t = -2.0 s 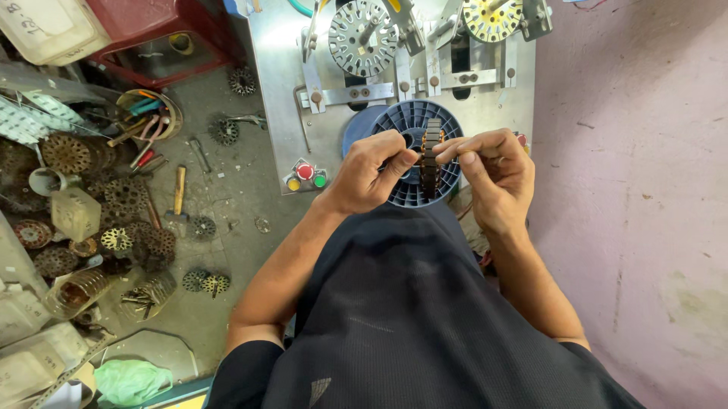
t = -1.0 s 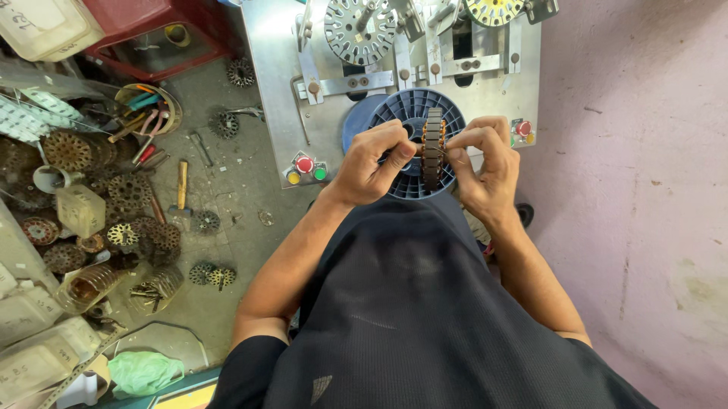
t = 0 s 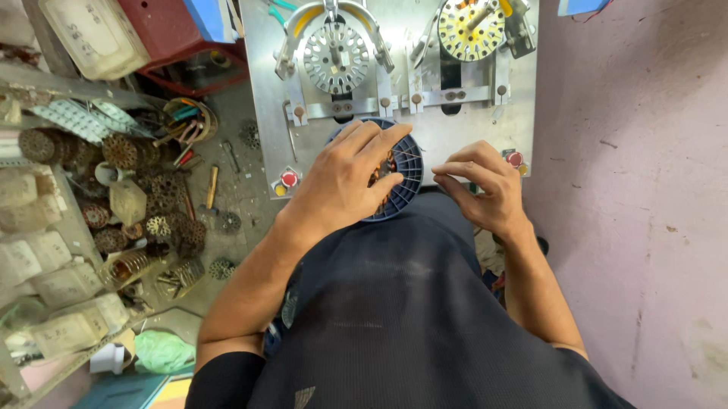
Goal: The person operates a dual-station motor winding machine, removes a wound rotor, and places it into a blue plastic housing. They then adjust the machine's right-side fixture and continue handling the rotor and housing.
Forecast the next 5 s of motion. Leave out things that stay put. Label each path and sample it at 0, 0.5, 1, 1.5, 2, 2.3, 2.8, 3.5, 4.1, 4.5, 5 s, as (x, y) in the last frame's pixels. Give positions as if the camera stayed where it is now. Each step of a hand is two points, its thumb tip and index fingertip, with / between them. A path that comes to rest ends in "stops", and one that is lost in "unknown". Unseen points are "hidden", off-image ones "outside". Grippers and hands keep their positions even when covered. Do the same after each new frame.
left hand: (399, 178)/(399, 133) (385, 188)/(380, 183) (379, 187)/(375, 187) (372, 190)/(371, 187) (371, 188)/(369, 188) (372, 190)/(369, 189) (372, 189)/(370, 187) (377, 190)/(374, 188) (377, 189)/(374, 188) (372, 191)/(373, 185) (377, 181)/(373, 180)
right hand: (435, 177)/(437, 166) (441, 172)/(449, 165) (427, 194)/(427, 188) (390, 183)/(385, 179) (386, 195)/(384, 185) (389, 196)/(386, 187) (389, 194)/(386, 185) (396, 187)/(395, 181) (395, 189)/(393, 183) (395, 199)/(395, 190) (503, 126)/(509, 122)

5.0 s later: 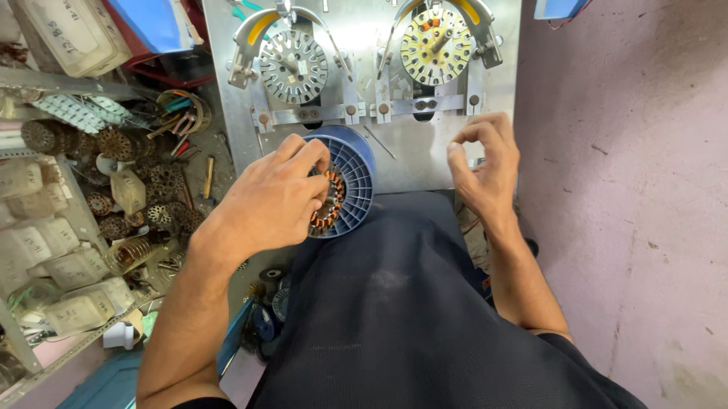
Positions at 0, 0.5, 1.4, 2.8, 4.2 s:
copper-wound motor rotor with shaft: (322, 199) (330, 194) (329, 193) (320, 199) (344, 182)
left hand: (319, 203)/(315, 201) (327, 201)/(319, 198) (329, 201)/(320, 197) (323, 206)/(315, 202) (490, 167)/(488, 153)
right hand: (452, 145)/(457, 141) (469, 152)/(477, 154) (471, 170)/(475, 168) (406, 71)/(429, 24) (465, 145)/(468, 111)

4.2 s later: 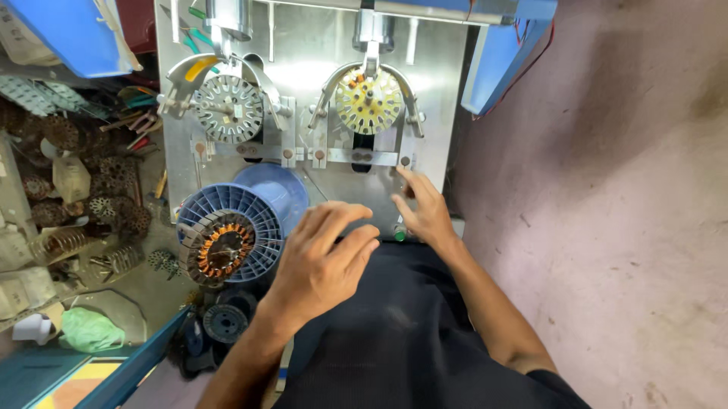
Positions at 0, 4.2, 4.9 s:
right hand: (394, 198)/(398, 168) outside outside

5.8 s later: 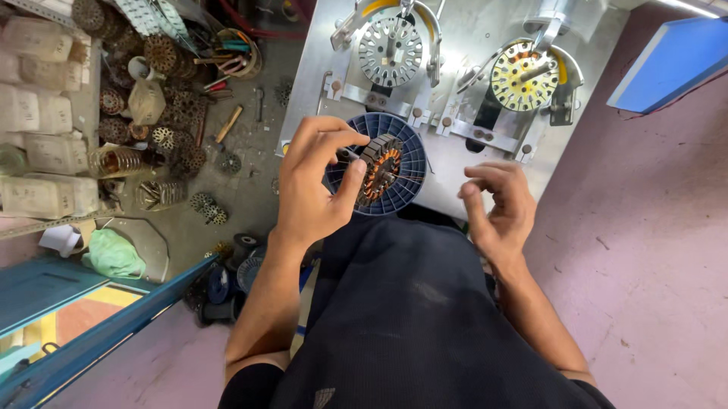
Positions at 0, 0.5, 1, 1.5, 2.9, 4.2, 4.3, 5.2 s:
copper-wound motor rotor with shaft: (378, 168) (381, 171) (367, 178) (369, 170) (380, 165) (400, 169) (396, 168) (378, 171)
left hand: (364, 162)/(366, 140) (377, 180)/(381, 173) (387, 156)/(386, 153) (378, 164)/(383, 155) (353, 162)/(358, 158) (315, 170)/(317, 167) (348, 167)/(354, 164) (349, 155)/(350, 157)
right hand: (464, 183)/(470, 170) (388, 186)/(392, 176) (380, 195)/(381, 188) (389, 162)/(399, 155) (370, 192)/(399, 169) (353, 201)/(344, 189) (347, 200)/(341, 192) (389, 171)/(390, 168)

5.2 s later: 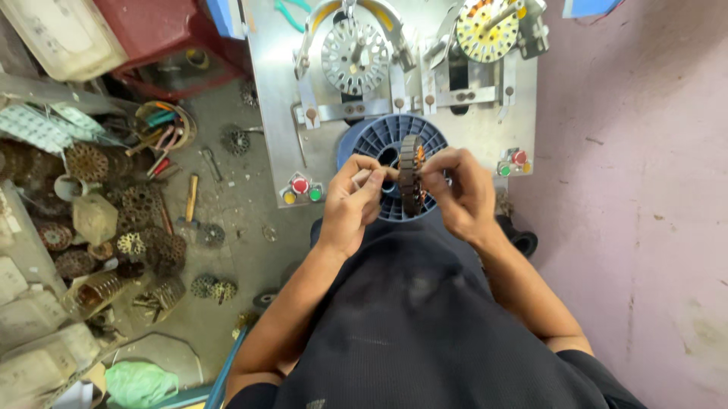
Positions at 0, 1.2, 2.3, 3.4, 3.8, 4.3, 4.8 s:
copper-wound motor rotor with shaft: (411, 175) (428, 180) (416, 178) (418, 169) (424, 169) (433, 174) (439, 170)
left hand: (377, 171)/(379, 173) (433, 190)/(434, 186) (420, 182)/(418, 180) (423, 181)/(425, 173) (422, 180)/(426, 172) (429, 183)/(431, 175) (435, 180)/(438, 170)
right hand: (428, 172)/(429, 169) (485, 166)/(494, 158) (433, 179)/(436, 171) (434, 184)/(437, 175) (440, 185)/(442, 174) (450, 181)/(457, 172) (454, 178)/(460, 169)

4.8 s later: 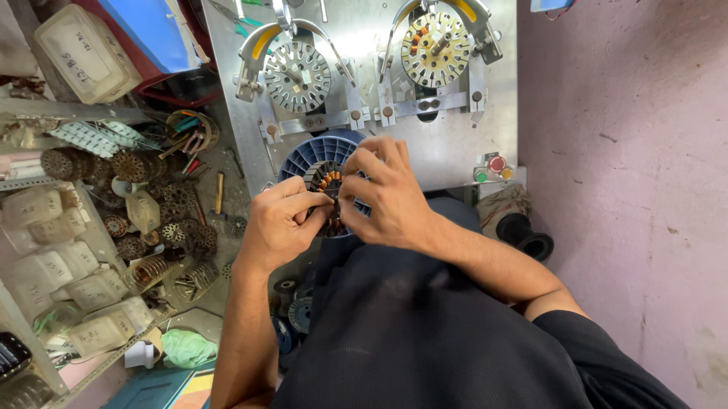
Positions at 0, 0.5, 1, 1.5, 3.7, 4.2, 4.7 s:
thin metal rod: (382, 143) (382, 143) (382, 143) (382, 143) (382, 143) (398, 155) (438, 158)
left hand: (328, 207)/(327, 198) (329, 197)/(326, 189) (332, 207)/(331, 200) (471, 198)/(467, 174) (416, 152)/(405, 149) (413, 157)/(404, 156) (451, 153)/(436, 153)
right hand: (346, 204)/(349, 196) (492, 166)/(494, 168) unknown

